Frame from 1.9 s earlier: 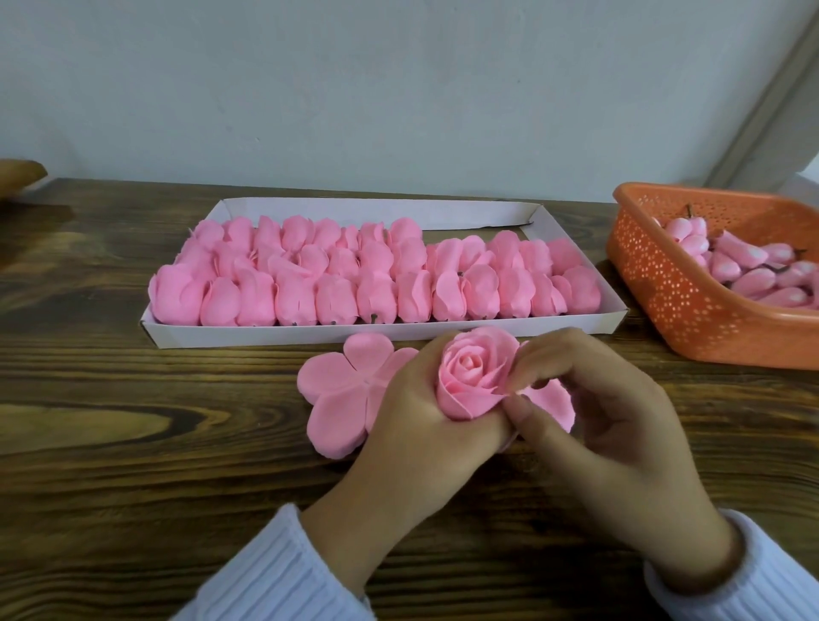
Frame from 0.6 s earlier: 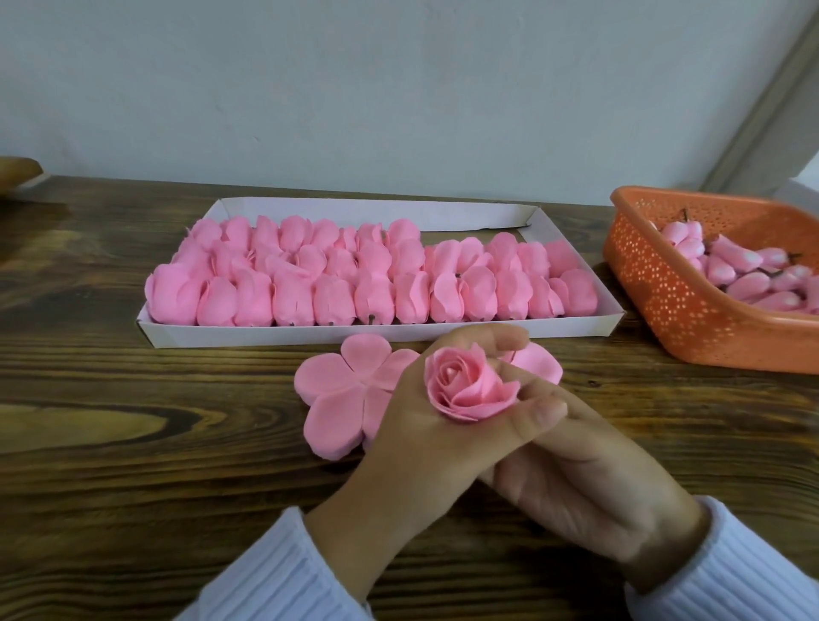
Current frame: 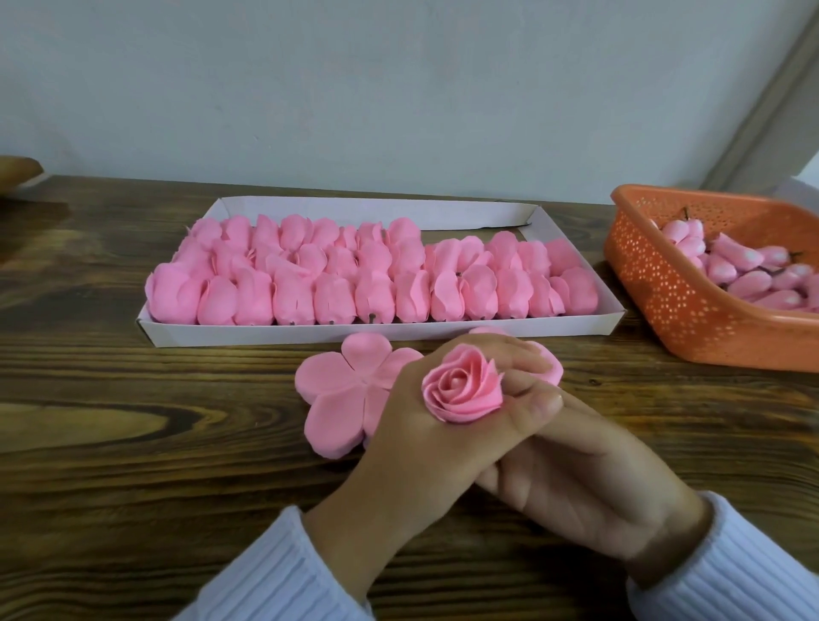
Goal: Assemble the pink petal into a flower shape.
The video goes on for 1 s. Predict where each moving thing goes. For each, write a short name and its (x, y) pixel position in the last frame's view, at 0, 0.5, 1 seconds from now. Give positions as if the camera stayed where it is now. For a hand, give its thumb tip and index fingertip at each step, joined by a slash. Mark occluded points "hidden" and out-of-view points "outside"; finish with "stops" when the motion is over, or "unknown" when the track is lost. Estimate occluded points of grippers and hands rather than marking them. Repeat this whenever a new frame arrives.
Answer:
left hand: (548, 405)/(559, 378) (544, 383)/(559, 364) (540, 398)/(559, 369)
right hand: (488, 391)/(421, 369) (496, 375)/(426, 362) (493, 372)/(425, 367)

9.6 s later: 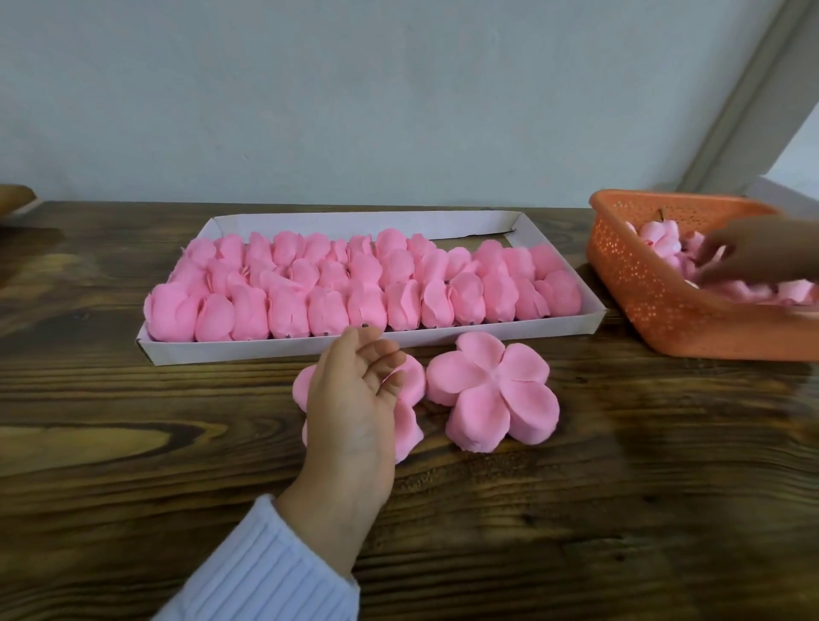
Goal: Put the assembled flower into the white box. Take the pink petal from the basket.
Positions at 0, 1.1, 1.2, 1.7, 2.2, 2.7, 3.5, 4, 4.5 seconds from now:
pink flower bud with stem: hidden (528, 358) (526, 357) (527, 356) (527, 357) (528, 357) (566, 332) (563, 360) (522, 364)
pink five-petal foam sheet: (493, 379) (493, 379) (493, 379) (493, 379) (493, 379) (503, 379) (511, 380) (477, 368) (480, 368)

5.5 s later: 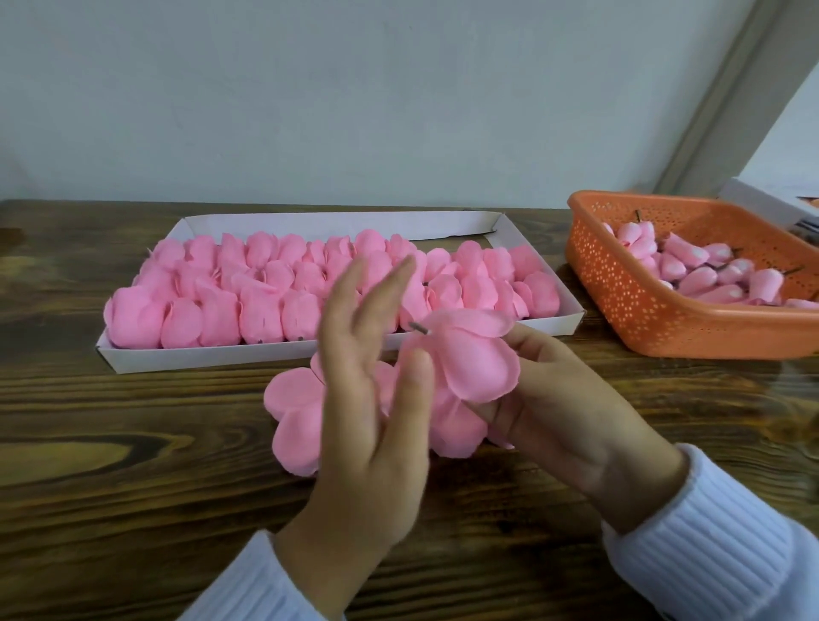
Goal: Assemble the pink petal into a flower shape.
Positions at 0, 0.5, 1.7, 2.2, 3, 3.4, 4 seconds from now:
pink flower bud with stem: (463, 352) (413, 393) (439, 409) (451, 407) (462, 400) (444, 428) (442, 410)
pink five-petal foam sheet: (463, 352) (419, 399) (439, 410) (451, 408) (461, 401) (442, 429) (441, 411)
left hand: (435, 331)/(386, 245) (479, 371)/(431, 304) (474, 399)/(446, 301) (507, 429)/(488, 342) (516, 436)/(441, 295) (487, 436)/(437, 278) (486, 433)/(446, 292)
right hand: (462, 368)/(431, 334) (398, 404)/(356, 381) (423, 384)/(423, 372) (448, 372)/(449, 379) (476, 335)/(443, 367) (430, 395)/(416, 408) (428, 400)/(434, 403)

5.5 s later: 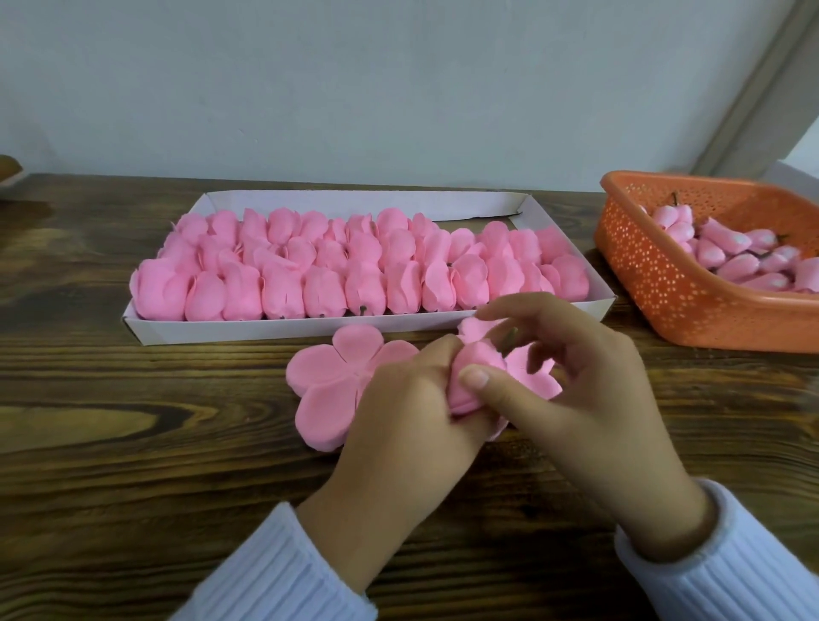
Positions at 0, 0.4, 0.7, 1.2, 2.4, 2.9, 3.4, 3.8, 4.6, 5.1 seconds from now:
pink flower bud with stem: (476, 376) (483, 345) (431, 365) (429, 366) (473, 380) (471, 385) (492, 381) (508, 359) stops
pink five-petal foam sheet: (476, 376) (483, 348) (431, 365) (429, 366) (473, 385) (471, 391) (492, 381) (508, 359) stops
left hand: (502, 399)/(498, 389) (540, 404)/(504, 313) (508, 375)/(519, 320) (509, 368)/(523, 322) (438, 301)/(443, 255) (468, 334)/(494, 323) (504, 351)/(500, 360) (335, 324)/(340, 306) (309, 337)/(312, 324) (298, 310)/(307, 322)
right hand: (463, 371)/(467, 320) (514, 333)/(491, 309) (453, 391)/(457, 357) (455, 353)/(418, 381) (471, 369)/(439, 323) (462, 381)/(428, 333) (437, 402)/(427, 373) (457, 364)/(475, 365) (447, 368)/(465, 370) (454, 367)/(466, 366)

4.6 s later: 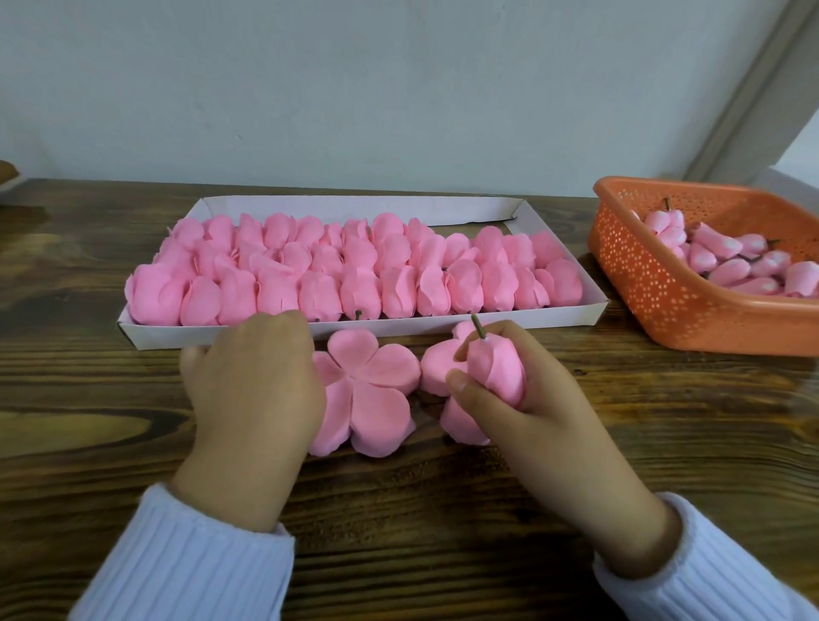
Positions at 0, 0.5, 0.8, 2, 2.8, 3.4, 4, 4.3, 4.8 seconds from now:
pink flower bud with stem: (494, 369) (499, 366) (499, 364) (499, 365) (542, 342) (562, 335) (472, 410) (469, 404) (499, 384)
pink five-petal foam sheet: (494, 369) (499, 366) (499, 364) (499, 365) (542, 342) (562, 335) (472, 410) (469, 404) hidden
pink five-petal foam sheet: (351, 376) (346, 370) (347, 371) (352, 369) (446, 380) (468, 376) (427, 352) (443, 347) (499, 377)
left hand: (303, 341)/(306, 329) (293, 315)/(302, 327) (320, 314)/(315, 336) (349, 334)/(345, 333) (472, 341)/(472, 300) (488, 382)/(475, 381) (399, 337)/(408, 349) (421, 328)/(436, 371) (518, 389)/(532, 338)
right hand: (440, 373)/(458, 374) (447, 372)/(458, 370) (449, 371)/(457, 368) (449, 372)/(458, 368) (485, 339)/(481, 335) (502, 343)/(507, 341) (428, 436)/(456, 461) (428, 412)/(466, 444) (447, 416)/(466, 427)

